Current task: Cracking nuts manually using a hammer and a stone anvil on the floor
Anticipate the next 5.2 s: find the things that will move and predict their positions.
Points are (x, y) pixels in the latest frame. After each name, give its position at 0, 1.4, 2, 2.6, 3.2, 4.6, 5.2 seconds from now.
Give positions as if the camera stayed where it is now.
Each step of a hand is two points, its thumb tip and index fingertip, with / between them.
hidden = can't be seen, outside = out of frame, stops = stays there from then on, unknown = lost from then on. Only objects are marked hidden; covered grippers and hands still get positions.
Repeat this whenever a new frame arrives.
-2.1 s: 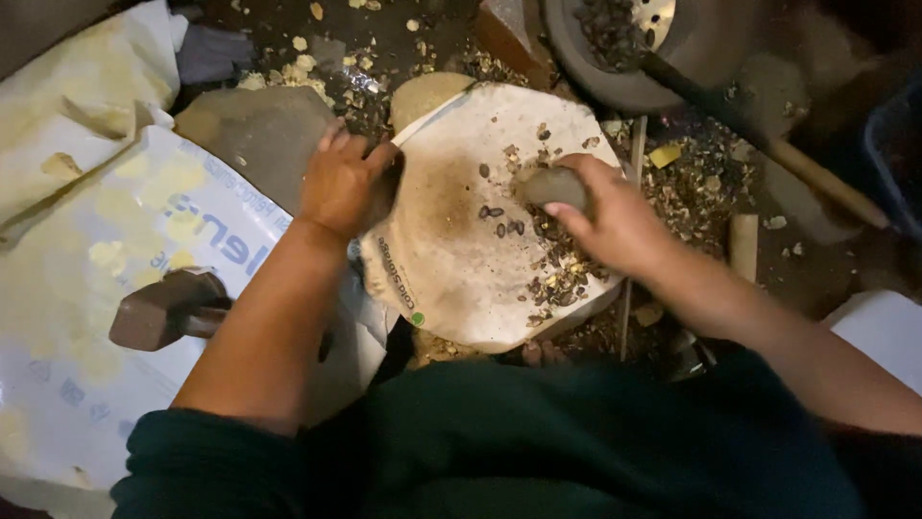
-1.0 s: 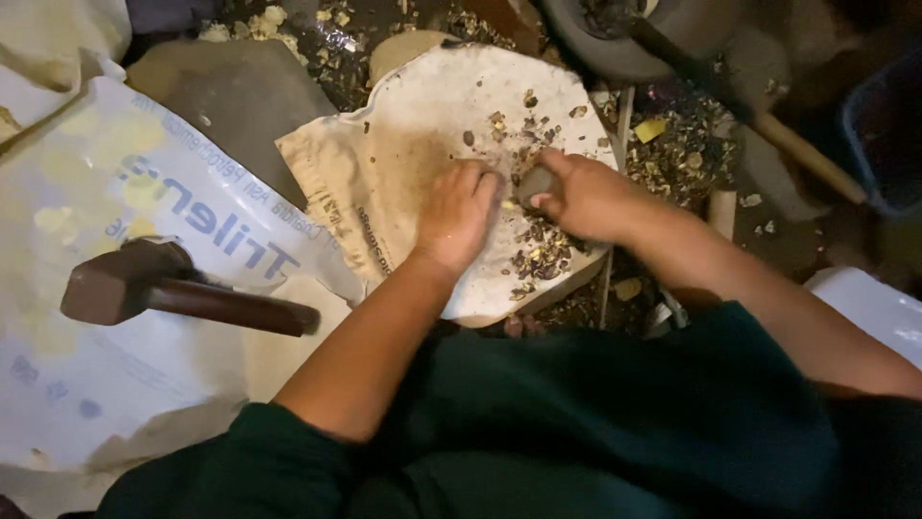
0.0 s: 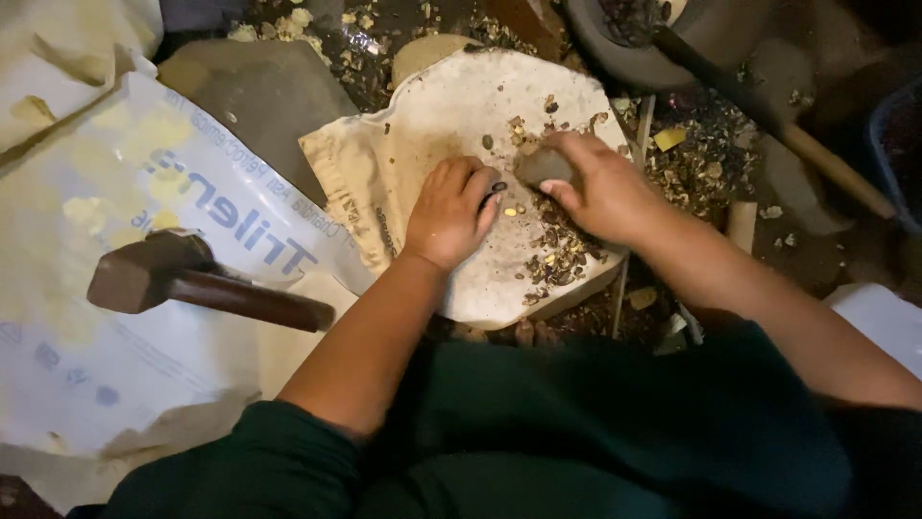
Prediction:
round grey stone: (542, 167) (541, 177) (523, 169) (514, 163) (517, 159) (508, 169) (509, 155)
left hand: (497, 196)/(495, 174) (488, 182)/(487, 170) (473, 191)/(475, 172) (474, 184)/(471, 173) (470, 185)/(473, 160) (474, 182)/(469, 169) (465, 179)/(466, 163)
right hand: (549, 189)/(545, 145) (538, 193)/(549, 159) (527, 195)/(523, 150) (514, 185)/(522, 148) (517, 180)/(519, 133) (514, 198)/(508, 154) (512, 179)/(515, 139)

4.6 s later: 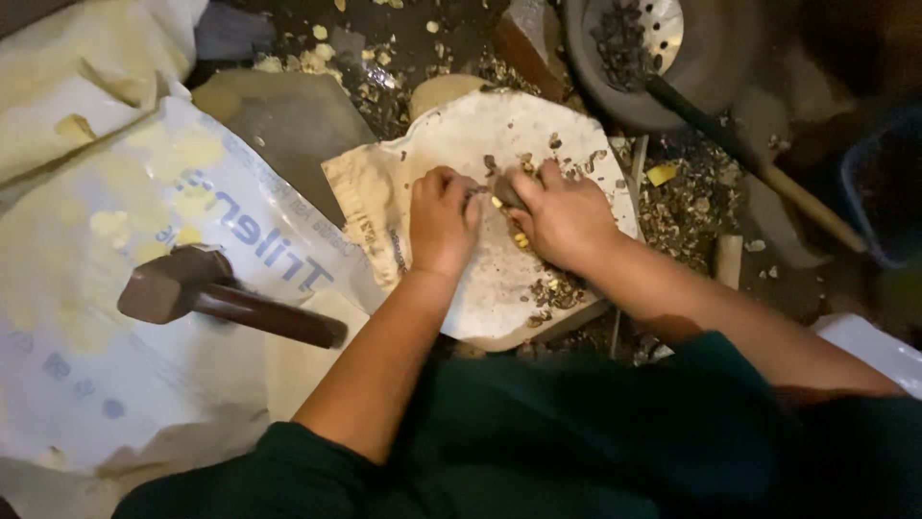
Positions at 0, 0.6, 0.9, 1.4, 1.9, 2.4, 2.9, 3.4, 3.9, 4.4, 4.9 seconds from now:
round grey stone: (511, 189) (512, 177) (502, 179) (479, 177) (493, 166) (484, 116) stops
handful of yellow nut kernels: hidden hidden hidden hidden hidden hidden hidden hidden hidden (499, 218) (482, 206)
left hand: (479, 200)/(475, 189) (471, 198)/(472, 183) (477, 198)/(466, 174) (465, 212)/(448, 168) (467, 214)/(451, 172) (466, 207)/(450, 162) (464, 205)/(453, 164) (492, 209)/(477, 179) (483, 190)/(481, 189) (501, 205)/(509, 207) (478, 172)/(487, 178)
right hand: (517, 216)/(512, 175) (516, 198)/(518, 162) (501, 205)/(506, 166) (489, 199)/(481, 157) (501, 188)/(499, 152) (532, 223)/(530, 216) (556, 225)/(557, 205) (550, 182)/(546, 166) (512, 216)/(512, 202) (534, 242)/(529, 237) (558, 272)/(556, 265)

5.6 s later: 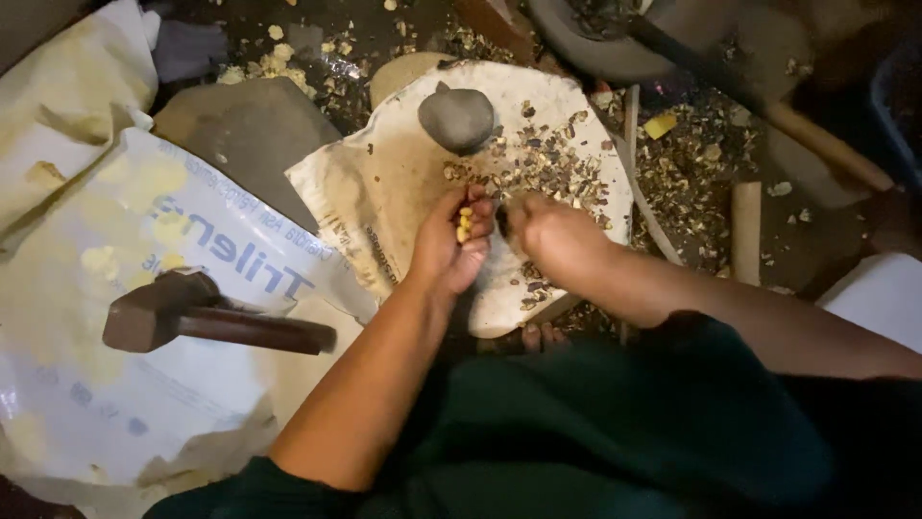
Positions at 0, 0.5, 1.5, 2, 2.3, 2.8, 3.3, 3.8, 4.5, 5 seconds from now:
brown square-headed hammer: (160, 311) (160, 311) (193, 217) (59, 186) (195, 237) (172, 234) (77, 131) (76, 171) (81, 178) (209, 195)
handful of yellow nut kernels: (464, 225) (239, 294) hidden hidden outside stops
left hand: (461, 182)/(477, 188) (400, 160)/(424, 163) (129, 243)/(127, 239) outside/(33, 223) outside (10, 306)/(40, 281) (190, 212)/(183, 206) (97, 288)/(87, 280) (199, 240)/(171, 220) (102, 278)/(71, 275)
right hand: (515, 236)/(517, 226) (536, 195)/(518, 174) (237, 243)/(265, 211) (154, 234)/(175, 208) (265, 263)/(256, 215) (227, 261)/(253, 231) (184, 187)/(221, 197) (148, 208)/(177, 163) (152, 220)/(195, 190) (251, 225)/(289, 193)

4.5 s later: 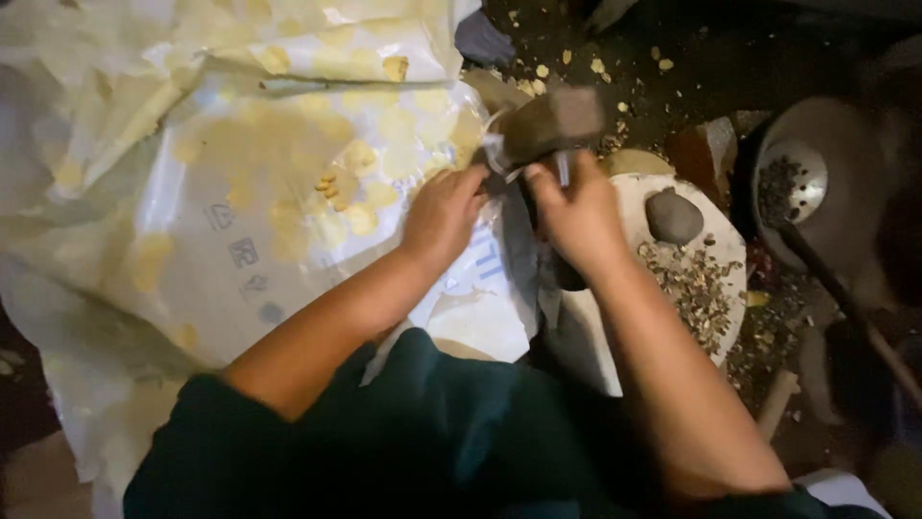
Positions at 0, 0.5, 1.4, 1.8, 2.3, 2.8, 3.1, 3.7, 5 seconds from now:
brown square-headed hammer: (547, 127) (535, 181) (546, 168) (509, 199) (542, 164) (509, 184) (578, 138) (479, 194) (462, 214)
white printed plastic sheet with yellow spots: (274, 187) (274, 187) (274, 187) (274, 187) (274, 187) (274, 187) (274, 187) (267, 197) (179, 250)
left hand: (482, 200)/(487, 175) (379, 170)/(368, 151) (474, 204)/(492, 179) (423, 177)/(434, 149) (406, 169)/(392, 143) (434, 204)/(444, 198) (444, 208)/(446, 164) (375, 200)/(358, 162) (350, 197)/(348, 188)
right hand: (521, 176)/(548, 175) (519, 216)/(550, 212) (534, 208)/(560, 208) (497, 236)/(527, 231) (516, 207)/(545, 216) (498, 222)/(528, 219) (550, 182)/(546, 230) (476, 230)/(508, 218) (464, 249)/(495, 234)

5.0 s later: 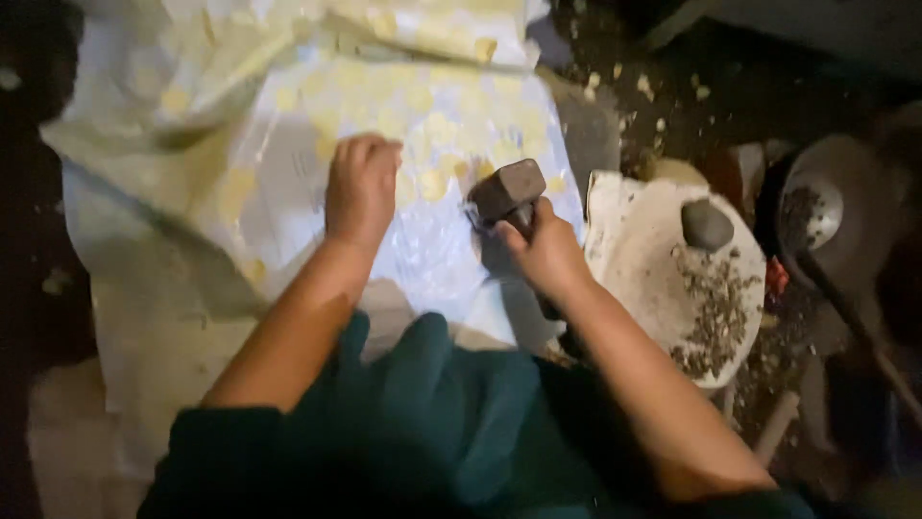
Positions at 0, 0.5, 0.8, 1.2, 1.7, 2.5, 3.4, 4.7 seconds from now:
brown square-headed hammer: (507, 190) (501, 166) (534, 158) (494, 155) (486, 148) (464, 210) (484, 193) (491, 137)
white printed plastic sheet with yellow spots: (310, 161) (310, 161) (310, 161) (310, 161) (310, 161) (329, 149) (310, 154) (308, 162)
left hand: (400, 160)/(400, 151) (436, 198)/(446, 177) (435, 204)/(443, 148) (375, 165)/(368, 154) (413, 206)/(415, 199) (395, 196)/(391, 177) (387, 194)/(389, 172) (448, 244)/(416, 180)
right hand: (498, 228)/(529, 218) (497, 205)/(526, 200) (519, 219)/(532, 207) (491, 201)/(522, 189) (485, 196)/(517, 181) (472, 250)/(501, 228) (488, 238)/(520, 231) (498, 174)/(522, 168)

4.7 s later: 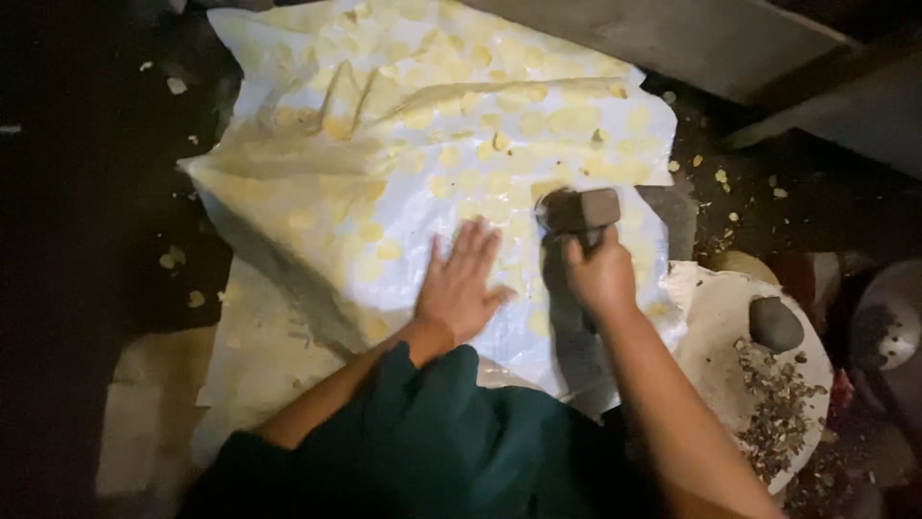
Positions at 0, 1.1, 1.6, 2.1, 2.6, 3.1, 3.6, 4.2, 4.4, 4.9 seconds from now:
round grey stone: (775, 323) (775, 323) (775, 323) (775, 323) (775, 323) (777, 398) (748, 422) (756, 415) (768, 436) (750, 420)
brown square-headed hammer: (581, 211) (753, 274) stops
white printed plastic sheet with yellow spots: (425, 202) (820, 281) stops
handful of dark roasted nuts: hidden (869, 359) (877, 361) (868, 387) (717, 404) (717, 399) (723, 397) (722, 400) hidden hidden
left hand: (514, 295)/(497, 233) (609, 403)/(630, 366) (769, 453)/(782, 430) (787, 372)/(779, 383) (721, 412)/(722, 397) (713, 413)/(717, 400) (714, 406)/(720, 395) (713, 408)/(716, 397) (714, 404)/(731, 387) (714, 394)/(724, 384)
right hand: (572, 242)/(593, 241) outside (856, 360)/(893, 370) (851, 385)/(850, 378) (767, 399)/(785, 390) (802, 400)/(802, 388) (754, 438)/(775, 416) (761, 428)/(782, 409) (771, 435)/(784, 425) (753, 433)/(771, 411)

